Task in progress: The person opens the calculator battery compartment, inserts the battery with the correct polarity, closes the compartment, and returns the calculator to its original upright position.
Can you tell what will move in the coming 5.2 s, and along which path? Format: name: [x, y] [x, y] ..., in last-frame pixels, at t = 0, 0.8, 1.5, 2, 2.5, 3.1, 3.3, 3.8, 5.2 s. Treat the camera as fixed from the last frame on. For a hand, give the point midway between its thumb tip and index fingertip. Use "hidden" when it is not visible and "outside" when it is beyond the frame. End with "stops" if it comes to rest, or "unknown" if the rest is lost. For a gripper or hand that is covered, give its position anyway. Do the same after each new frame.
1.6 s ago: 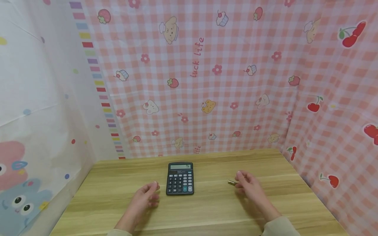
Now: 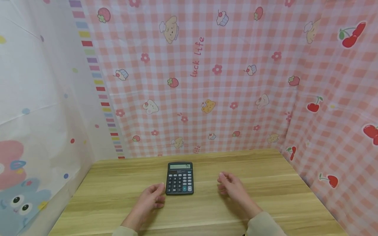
right hand: [218, 171] [211, 173] [205, 178] [202, 179] [197, 179] [194, 177] stops

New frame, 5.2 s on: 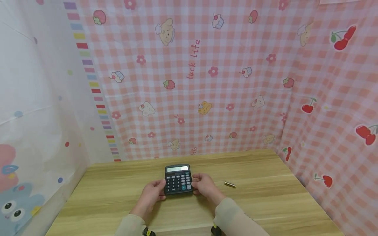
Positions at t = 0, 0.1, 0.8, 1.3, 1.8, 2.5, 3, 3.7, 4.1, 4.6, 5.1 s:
right hand: [191, 176] [191, 177] [191, 177] [191, 176] [192, 175] [190, 174] [192, 171] [195, 164] [197, 163] [197, 164] [200, 164]

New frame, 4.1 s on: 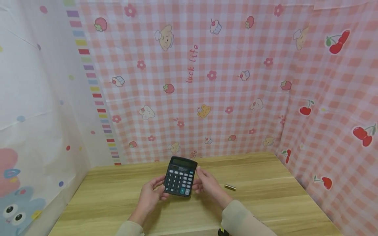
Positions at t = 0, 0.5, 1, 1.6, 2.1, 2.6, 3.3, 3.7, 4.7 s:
black desktop calculator: [180, 176] [181, 176] [182, 178] [182, 184] [182, 186] [184, 191] [185, 195] stops
small black battery cover: hidden hidden hidden [185, 183] [186, 185] [189, 189] [190, 194] stops
left hand: [165, 178] [165, 179] [166, 180] [165, 177] [166, 179] [172, 185] [177, 192] [179, 195] [181, 195]
right hand: [196, 166] [197, 166] [199, 166] [192, 174] [194, 174] [196, 175] [196, 177] [195, 178] [192, 180]

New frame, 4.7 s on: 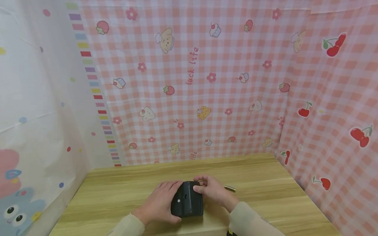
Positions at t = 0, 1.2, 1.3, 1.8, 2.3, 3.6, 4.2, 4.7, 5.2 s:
black desktop calculator: [185, 199] [184, 199] [184, 199] [186, 200] [191, 200] stops
small black battery cover: [188, 196] [188, 195] [188, 196] [190, 197] [195, 197] [199, 197] stops
left hand: [181, 196] [181, 196] [181, 196] [183, 197] [189, 197] [192, 196] [184, 199] [183, 201] [182, 202]
right hand: [192, 181] [193, 196] [193, 196] [194, 197] [198, 196] [203, 197] [205, 191] [198, 193] [193, 200]

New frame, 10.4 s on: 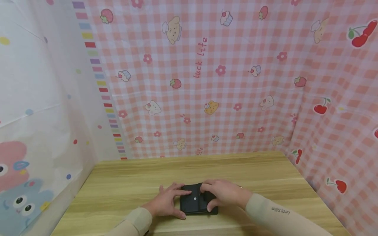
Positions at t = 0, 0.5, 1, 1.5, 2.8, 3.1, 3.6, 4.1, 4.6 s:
small black battery cover: [205, 195] [206, 195] [206, 194] [206, 194] [207, 194] [206, 188] [211, 172] [229, 169] [242, 167]
right hand: [202, 198] [202, 197] [202, 196] [202, 193] [203, 192] [199, 187] [207, 171] [224, 167] [237, 165]

